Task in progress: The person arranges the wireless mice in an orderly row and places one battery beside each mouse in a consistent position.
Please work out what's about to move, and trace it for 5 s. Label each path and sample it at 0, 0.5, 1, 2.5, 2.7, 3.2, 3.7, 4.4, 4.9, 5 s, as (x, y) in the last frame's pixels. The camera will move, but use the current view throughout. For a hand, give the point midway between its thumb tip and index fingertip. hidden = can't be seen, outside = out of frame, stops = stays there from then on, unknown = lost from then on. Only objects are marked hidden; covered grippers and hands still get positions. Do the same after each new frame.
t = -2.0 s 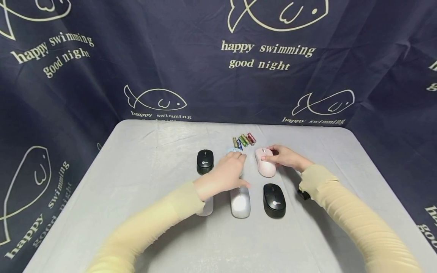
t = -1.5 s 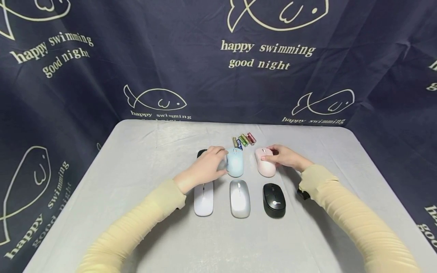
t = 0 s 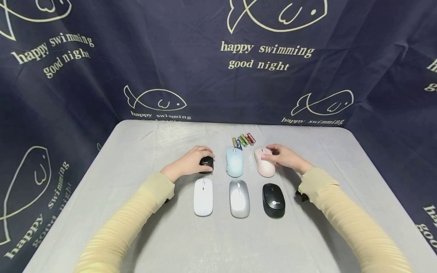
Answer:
right hand: (269, 152) (269, 147) (257, 138) (238, 141) (237, 141) (237, 142) (237, 142) (237, 138) stops

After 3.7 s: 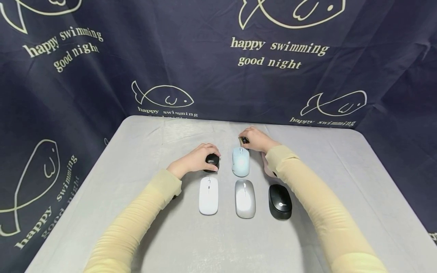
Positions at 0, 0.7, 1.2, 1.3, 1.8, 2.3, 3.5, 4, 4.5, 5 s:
gold battery: (241, 142) (240, 139) (241, 136) (242, 136) (238, 138) (237, 142) (228, 155) (225, 158) stops
right hand: (244, 141) (245, 137) (245, 136) (244, 135) (241, 138) (240, 143) (232, 156) (228, 159) stops

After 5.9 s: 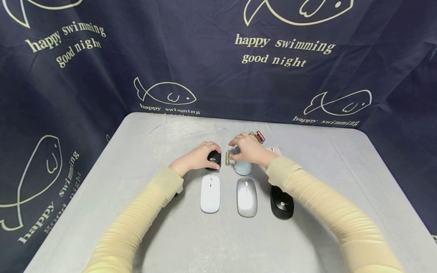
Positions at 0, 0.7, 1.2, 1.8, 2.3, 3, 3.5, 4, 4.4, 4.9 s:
right hand: (234, 151) (247, 141) (253, 140) (252, 142) (251, 142) (252, 144) (252, 142) (252, 140) (251, 139) (249, 138)

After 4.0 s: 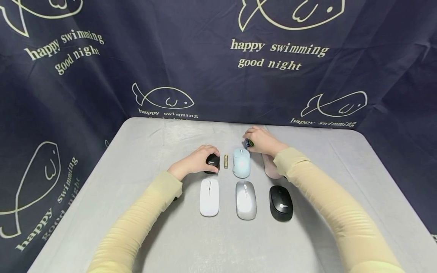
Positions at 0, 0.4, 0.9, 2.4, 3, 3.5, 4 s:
blue battery: (247, 143) (245, 141) (243, 140) (241, 153) (242, 160) (242, 164) (240, 170)
right hand: (250, 143) (248, 142) (246, 141) (244, 153) (245, 160) (245, 164) (243, 170)

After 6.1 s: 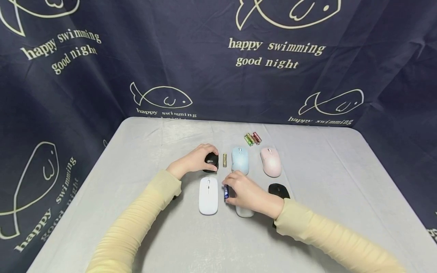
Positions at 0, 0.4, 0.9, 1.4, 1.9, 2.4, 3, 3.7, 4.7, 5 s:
right hand: (228, 193) (227, 196) (227, 196) (227, 196) (229, 192) (231, 186) (238, 174) (247, 159) (253, 148) (254, 146)

